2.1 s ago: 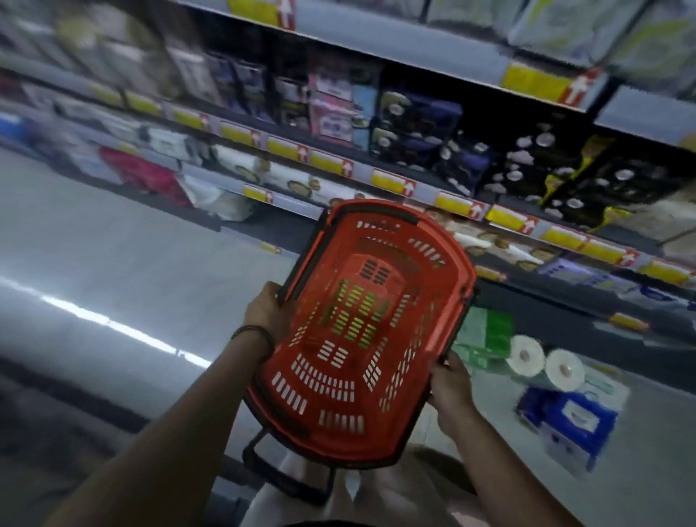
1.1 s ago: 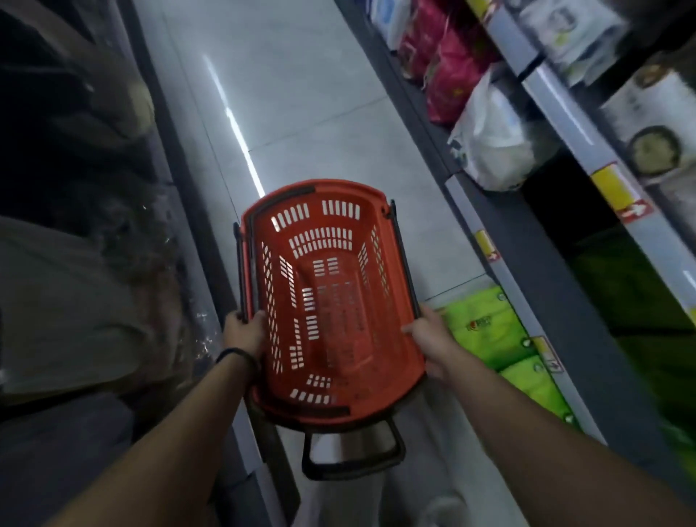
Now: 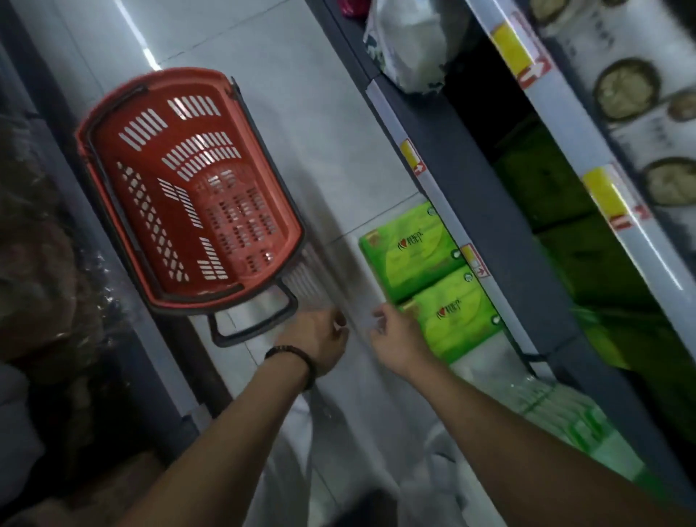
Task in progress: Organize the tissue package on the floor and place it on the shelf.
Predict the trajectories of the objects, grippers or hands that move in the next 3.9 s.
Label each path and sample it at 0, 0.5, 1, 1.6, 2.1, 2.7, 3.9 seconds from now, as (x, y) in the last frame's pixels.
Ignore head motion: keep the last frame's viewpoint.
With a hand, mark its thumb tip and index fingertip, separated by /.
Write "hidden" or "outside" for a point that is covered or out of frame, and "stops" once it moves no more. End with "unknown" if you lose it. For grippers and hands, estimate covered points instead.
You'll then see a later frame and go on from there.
green pocket tissue multipack: (604, 446) (604, 446) (604, 446) (604, 446) (604, 446) (598, 467) (689, 494)
left hand: (346, 329)/(341, 323) (497, 458)/(480, 444) (536, 471)/(522, 446) (592, 496)/(586, 463) outside (621, 453)/(589, 418) outside/(628, 393)
right hand: (371, 331)/(375, 318) (524, 465)/(511, 454) (553, 487)/(550, 475) (613, 511)/(617, 495) outside (675, 520)/(669, 525) outside

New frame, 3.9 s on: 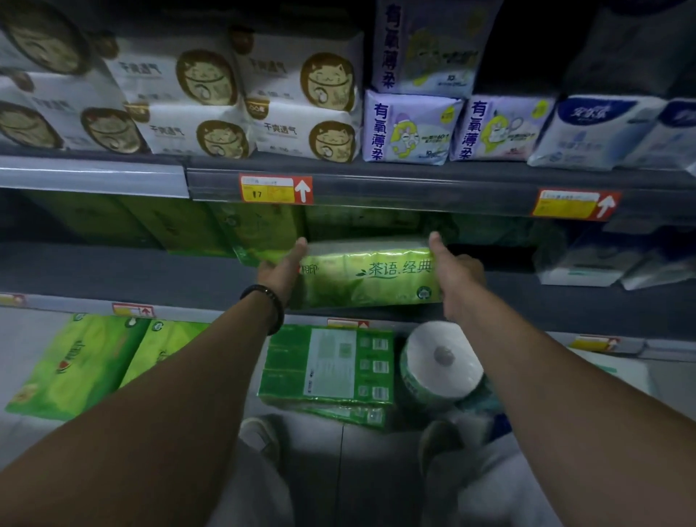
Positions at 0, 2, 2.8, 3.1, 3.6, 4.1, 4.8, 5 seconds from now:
green pocket tissue multipack: (368, 274) (357, 295) stops
green pocket tissue multipack: (328, 365) (328, 362) (317, 318) (342, 286) (371, 260) (364, 256) (358, 269) (358, 269)
left hand: (307, 240)/(282, 264) (277, 315)/(271, 318) (263, 310)/(254, 312) (248, 245)/(242, 267) (295, 239)/(285, 249) (298, 250)/(291, 260) (304, 334)/(285, 329) (283, 358)/(261, 367)
right hand: (432, 233)/(446, 262) (366, 333)/(363, 340) (376, 309)/(384, 310) (416, 246)/(423, 277) (447, 242)/(443, 251) (425, 269)/(421, 266) (367, 334)/(376, 339) (355, 377)/(360, 381)

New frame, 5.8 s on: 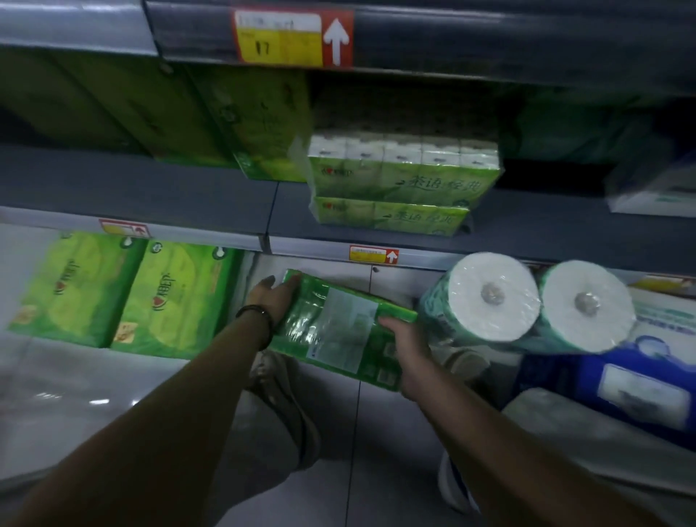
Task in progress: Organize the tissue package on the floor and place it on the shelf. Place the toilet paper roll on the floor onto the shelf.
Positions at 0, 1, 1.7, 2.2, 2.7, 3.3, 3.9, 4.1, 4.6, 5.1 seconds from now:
green pocket tissue multipack: (343, 330) (477, 212) (421, 130) (419, 132) (415, 135) stops
green-wrapped paper roll: (482, 301) (482, 301) (482, 301) (482, 301) (482, 301) (484, 299) (491, 310) (529, 325) (542, 374) (541, 335)
left hand: (302, 268)/(276, 279) (297, 247)/(255, 212) (319, 144)/(293, 139) (323, 158)/(276, 141) (499, 329)/(478, 270) (489, 347)/(479, 275) (498, 346)/(498, 270) (556, 343)/(545, 239) (565, 347)/(548, 223) (625, 376)/(520, 221)
right hand: (368, 312)/(379, 329) (547, 236)/(614, 240) (502, 158)/(523, 160) (500, 174)/(535, 161) (563, 359)/(578, 310) (519, 362)/(533, 305) (562, 364)/(579, 305) (604, 409)/(625, 277) (570, 377)/(599, 277) (664, 244)/(631, 266)

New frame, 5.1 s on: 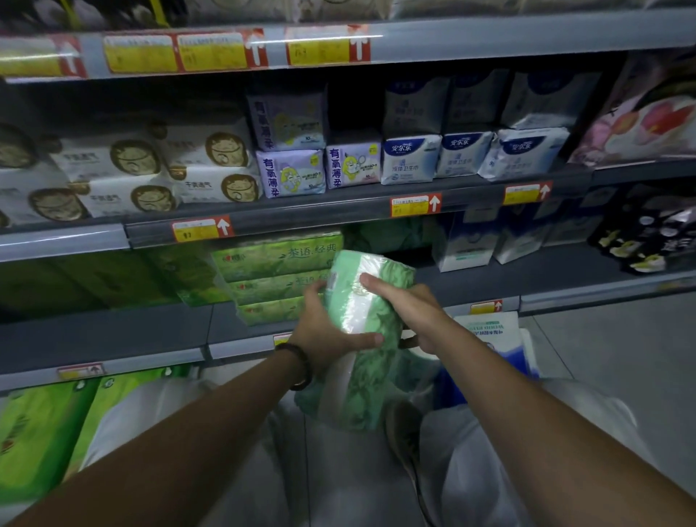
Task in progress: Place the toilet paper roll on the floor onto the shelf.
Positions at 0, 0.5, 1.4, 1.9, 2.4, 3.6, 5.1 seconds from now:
green-wrapped paper roll: (357, 340) (349, 328) (352, 307) (347, 306) (335, 299) (386, 290) (366, 257)
left hand: (381, 342)/(330, 285) (334, 310)/(333, 290) (333, 283)/(349, 294) (350, 285)/(341, 282) (322, 275)/(330, 298) (406, 320)/(364, 276) (396, 313)/(377, 311)
right hand: (360, 278)/(372, 292) (363, 309)/(361, 302) (365, 303)/(366, 308) (357, 317)/(379, 285) (381, 326)/(391, 310) (392, 273)/(408, 266) (404, 318)/(426, 284)

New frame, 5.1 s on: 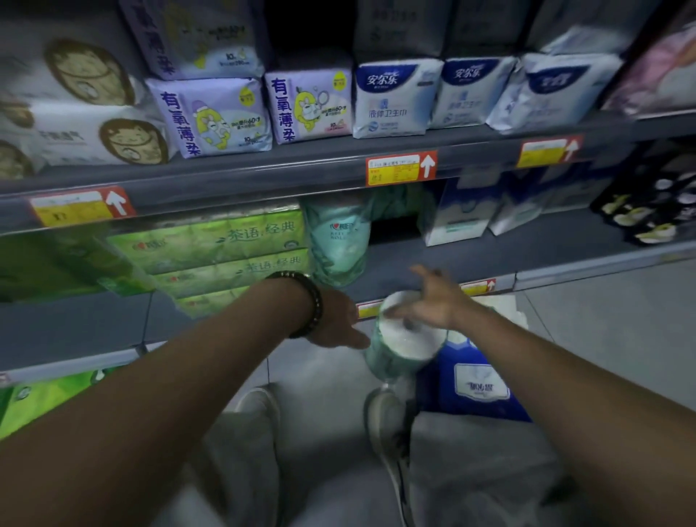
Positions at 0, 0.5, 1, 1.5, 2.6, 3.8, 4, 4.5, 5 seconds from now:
green-wrapped paper roll: (406, 337) (390, 325) (414, 377) (431, 524) (521, 315) (478, 316) (496, 314) (490, 328) (455, 246)
left hand: (374, 321)/(350, 313) (377, 332)/(352, 313) (432, 380)/(371, 271) (455, 345)/(416, 279) (464, 306)/(436, 280) (454, 287)/(407, 283) (456, 317)/(338, 241) (490, 373)/(434, 254) (475, 277)/(401, 221)
right hand: (385, 316)/(412, 268) (381, 352)/(406, 286) (391, 290)/(435, 251) (452, 289)/(518, 204) (480, 295)/(500, 255) (510, 366)/(478, 331) (518, 338)/(554, 274) (455, 326)/(514, 209) (442, 259)/(470, 230)

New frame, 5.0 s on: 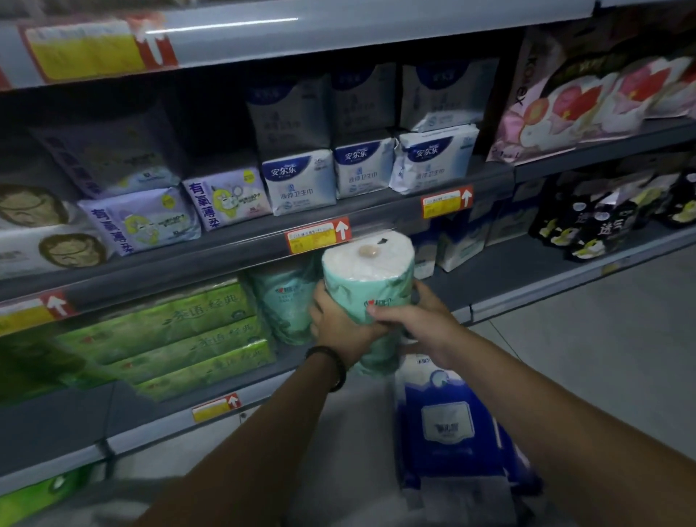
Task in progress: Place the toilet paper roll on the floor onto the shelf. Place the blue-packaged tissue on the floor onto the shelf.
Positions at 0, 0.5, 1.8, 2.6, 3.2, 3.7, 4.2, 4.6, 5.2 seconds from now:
green-wrapped paper roll: (370, 299) (352, 280) (349, 274) stops
blue and white tissue pack: (446, 418) (446, 418) (450, 409) (463, 401) (511, 360) (475, 271) (431, 255) (437, 256) (455, 272)
left hand: (399, 323)/(333, 279) (370, 294)/(329, 285) (461, 389)/(439, 372) (398, 453)/(428, 358) (485, 374)/(450, 322) (470, 259)/(420, 261) (411, 264)/(394, 266) (414, 261)/(395, 264) (511, 408)/(463, 400)
right hand: (365, 310)/(392, 279) (347, 280)/(362, 266) (449, 427)/(481, 428) (481, 372)/(485, 401) (572, 306)/(545, 362) (487, 254)/(487, 264) (433, 235)/(442, 245) (445, 258)/(449, 268) (507, 445)/(521, 454)

